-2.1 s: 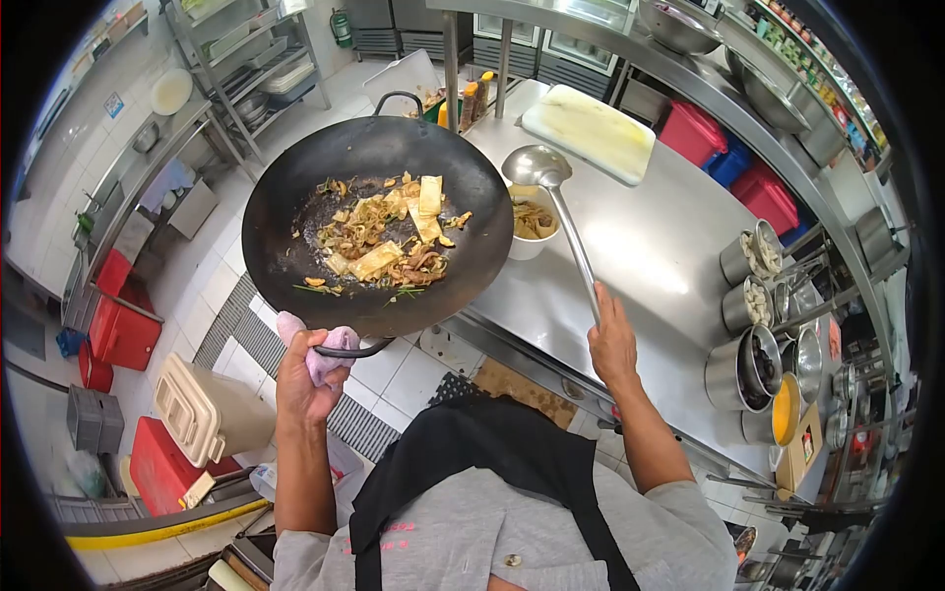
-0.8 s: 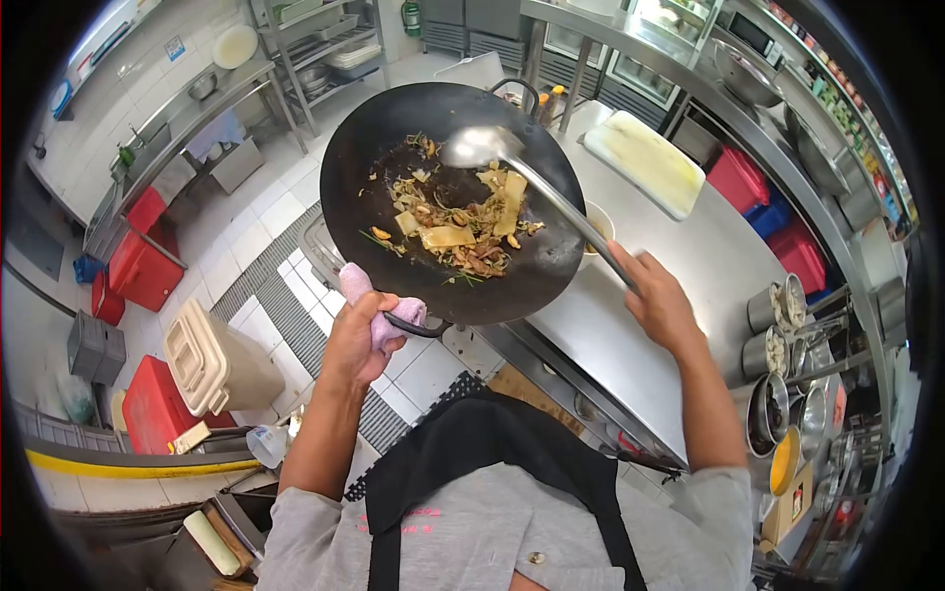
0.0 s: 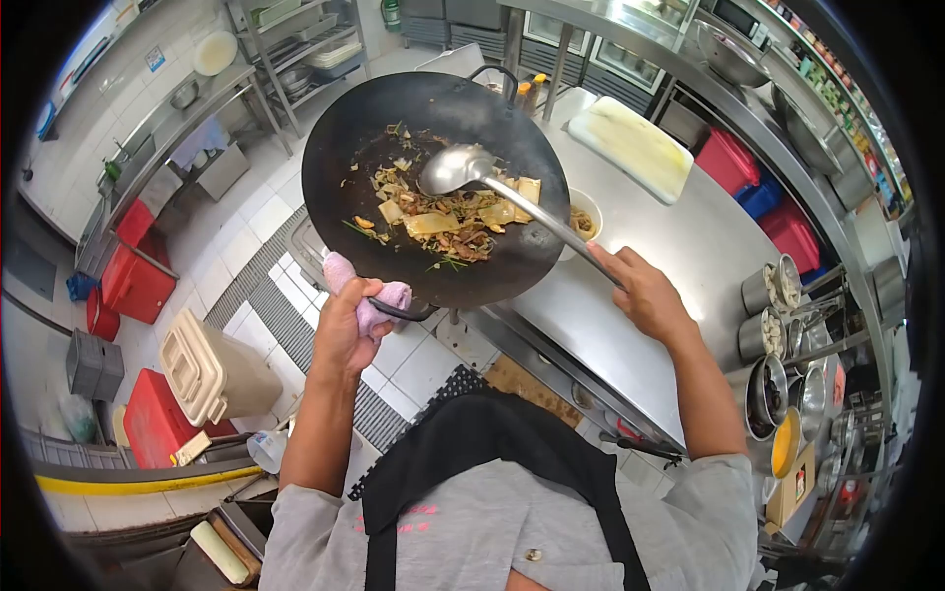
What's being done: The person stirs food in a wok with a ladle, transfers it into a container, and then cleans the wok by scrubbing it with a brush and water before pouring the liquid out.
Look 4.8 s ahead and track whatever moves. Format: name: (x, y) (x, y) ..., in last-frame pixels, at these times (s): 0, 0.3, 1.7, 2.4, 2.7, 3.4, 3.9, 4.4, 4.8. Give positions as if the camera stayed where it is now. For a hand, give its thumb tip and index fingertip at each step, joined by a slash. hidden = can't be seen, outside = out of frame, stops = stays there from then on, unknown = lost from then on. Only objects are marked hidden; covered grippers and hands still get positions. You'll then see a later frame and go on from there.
steel ladle with wooden grip: (529, 207) (587, 225) (564, 235) (532, 254) (594, 250) (622, 246) (621, 230) (628, 238) (620, 211)
lilac cloth: (366, 294) (369, 288) (389, 288) stops
stir-fried food: (446, 211) (448, 210) (483, 228) (517, 221) (518, 214) (579, 227) stops
left hand: (371, 279)/(376, 284) (373, 274)/(375, 278) (394, 269)/(396, 271) stops
right hand: (628, 292)/(597, 247) (676, 303)/(645, 262) (647, 321)/(621, 278) (635, 329)/(603, 294) (684, 323)/(657, 288) (709, 322)/(683, 290) (692, 319)/(670, 281) (709, 314)/(684, 279) (682, 306)/(667, 262)

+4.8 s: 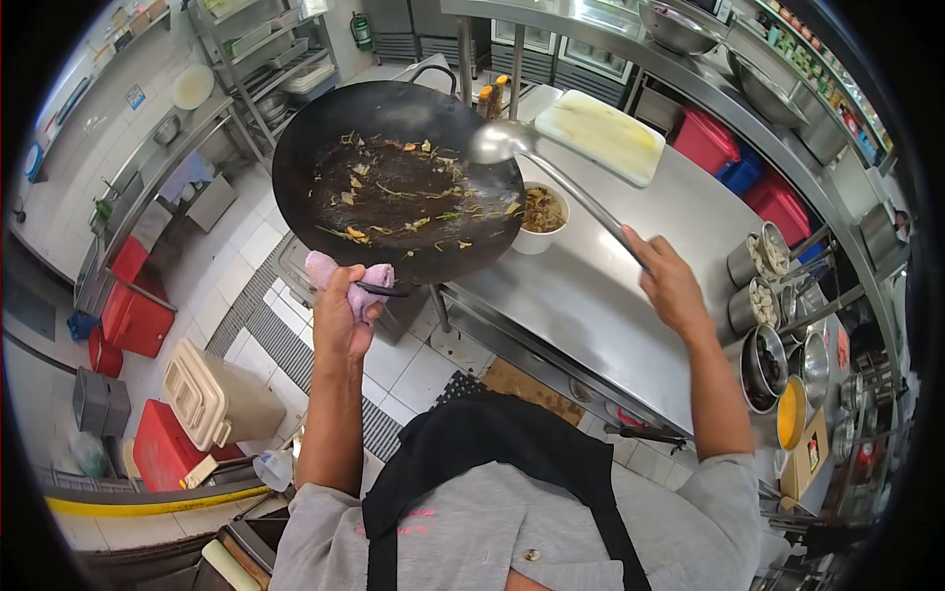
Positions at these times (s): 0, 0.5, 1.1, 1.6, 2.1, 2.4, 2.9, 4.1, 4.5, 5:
black wok: (399, 182) (394, 184) (396, 178) (393, 175) (393, 175) (395, 177) (338, 231) (215, 458) (218, 565) (222, 572)
steel ladle with wooden grip: (573, 189) (531, 206) (478, 166) (558, 198) (624, 210) (638, 227) (630, 250) (357, 246) (264, 302) (223, 348)
lilac cloth: (354, 282) (352, 283) (350, 279) (348, 271) (349, 265) (340, 265) (290, 324) (307, 422) (290, 547) (291, 562)
left hand: (354, 265)/(357, 268) (352, 265)/(355, 268) (352, 263)/(355, 265) (349, 257)/(354, 259) (348, 249)/(353, 252) (340, 249)/(343, 252) (289, 308)/(290, 310) (292, 416)/(294, 423) (271, 545)/(273, 548) (274, 563)/(273, 560)
right hand: (650, 273)/(627, 232) (614, 270)/(584, 235) (561, 231)/(531, 195) (642, 268)/(614, 226) (713, 293)/(687, 248) (698, 314)/(689, 269) (653, 333)/(656, 298) (402, 252)/(397, 252) (317, 303)/(312, 301) (281, 342)/(273, 341)

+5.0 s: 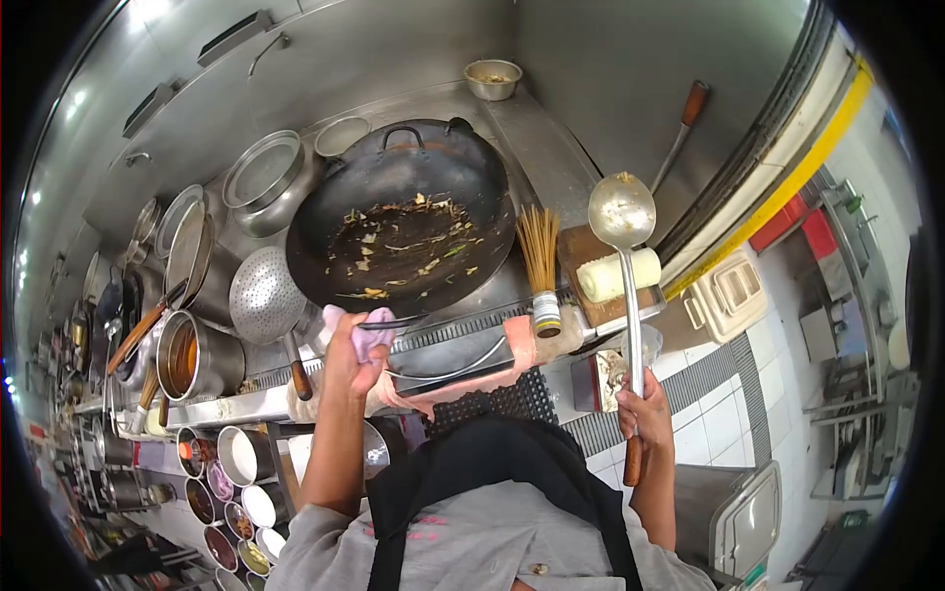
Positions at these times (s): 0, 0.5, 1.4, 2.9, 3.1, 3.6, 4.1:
black wok: (400, 229) (413, 207) stops
steel ladle with wooden grip: (632, 307) (620, 319) (509, 192) (302, 132) (273, 161) (272, 164) (439, 169)
lilac cloth: (362, 331) (402, 306) (390, 300) (343, 368) stops
left hand: (362, 313)/(371, 311) (400, 290)/(410, 288) (369, 278)/(386, 280) (352, 371)/(331, 357) (352, 368)/(332, 357) (354, 367)/(335, 360) (348, 362)/(331, 357)
right hand: (619, 395)/(628, 381) (608, 404)/(618, 391) (562, 272)/(551, 251) (316, 148)/(322, 134) (287, 179)/(289, 173) (295, 153)/(299, 155) (491, 177)/(483, 173)

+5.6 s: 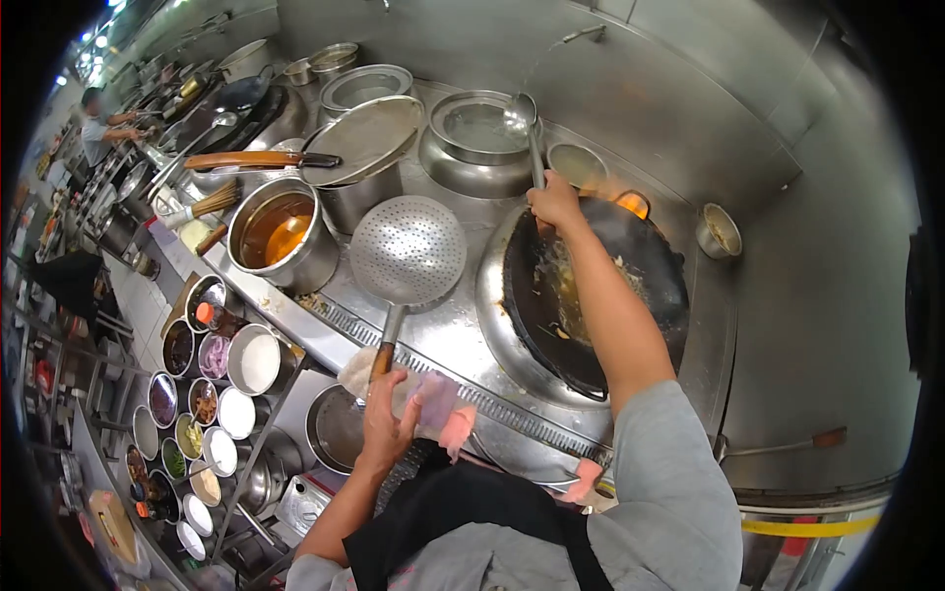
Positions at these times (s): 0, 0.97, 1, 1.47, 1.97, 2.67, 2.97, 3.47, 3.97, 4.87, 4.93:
steel ladle with wooden grip: (533, 152) (660, 351) (663, 362) (689, 419) (700, 399) (643, 250) (551, 157) (533, 162) (661, 324) (637, 359) (635, 354)
left hand: (417, 397)/(403, 375) (584, 248)/(576, 242) (585, 253)/(578, 247) (627, 269)/(629, 256) (622, 307)/(621, 302) (471, 314)/(471, 311) (444, 333)/(443, 336) (444, 329)/(448, 322) (559, 222)/(568, 222) (633, 359)/(632, 339) (631, 351)/(635, 327)
right hand: (533, 194)/(536, 187) (675, 422)/(669, 379) (673, 433)/(669, 391) (693, 495)/(692, 452) (686, 477)/(694, 436) (654, 310)/(654, 281) (551, 203)/(554, 191) (558, 182)/(557, 185) (678, 398)/(668, 357) (639, 296)/(632, 301) (656, 303)/(648, 307)

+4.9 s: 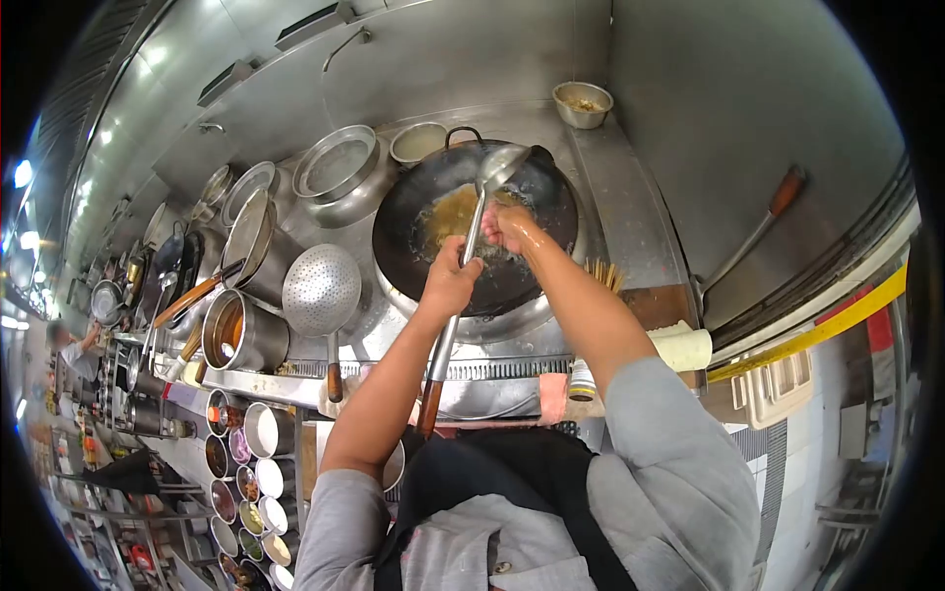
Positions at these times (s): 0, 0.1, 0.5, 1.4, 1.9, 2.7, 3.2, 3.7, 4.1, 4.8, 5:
steel ladle with wooden grip: (467, 259) (467, 256) (610, 268) (564, 267) stops
bamboo wok brush: (592, 332) (592, 332) (592, 332) (590, 329) (607, 287) (485, 232) (504, 196) (458, 237) (438, 244) (428, 211) (447, 243)
left hand: (479, 261)/(470, 246) (479, 256)/(469, 235) (527, 273)/(530, 240) (389, 382)/(368, 370) (382, 385)/(371, 373) (370, 378)/(357, 376) stops
right hand: (487, 207)/(484, 215) (488, 202)/(482, 211) (598, 206)/(600, 207) (584, 371)/(599, 326) (586, 355)/(618, 303) (511, 255)/(505, 231) (526, 234)/(522, 207) (486, 265)/(482, 235) (459, 268)/(455, 237) (447, 246)/(448, 218) (473, 262)/(466, 232)

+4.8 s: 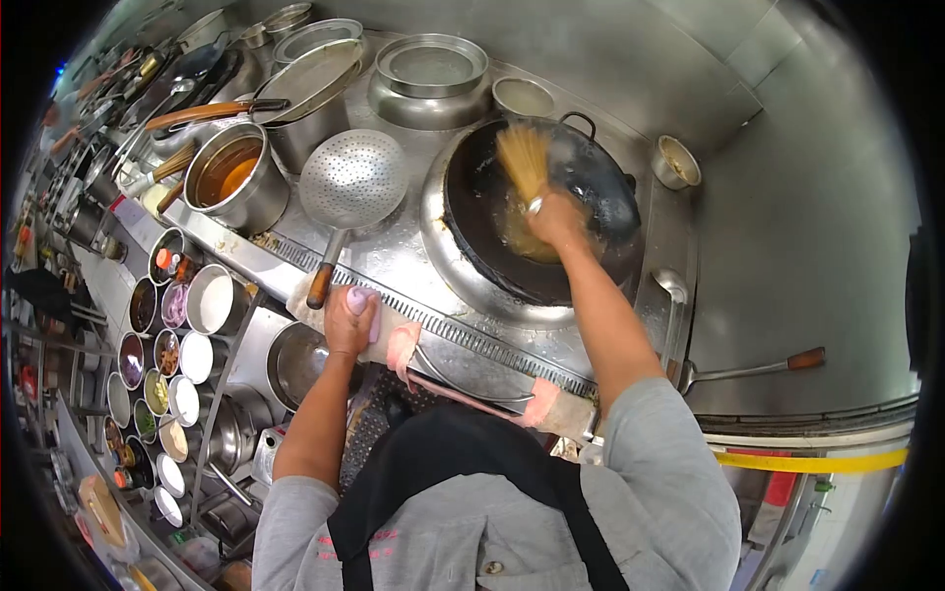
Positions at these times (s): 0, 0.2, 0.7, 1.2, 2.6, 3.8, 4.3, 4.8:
bamboo wok brush: (529, 173) (529, 214) (534, 218) (549, 192) (557, 245) (560, 192) (602, 211) (588, 220)
right hand: (532, 217)/(543, 192) (548, 248)/(554, 216) (557, 259)/(555, 228) (559, 236)/(567, 211) (579, 286)/(581, 249) (563, 233)/(571, 211) (609, 251)/(614, 232) (593, 263)/(600, 236)

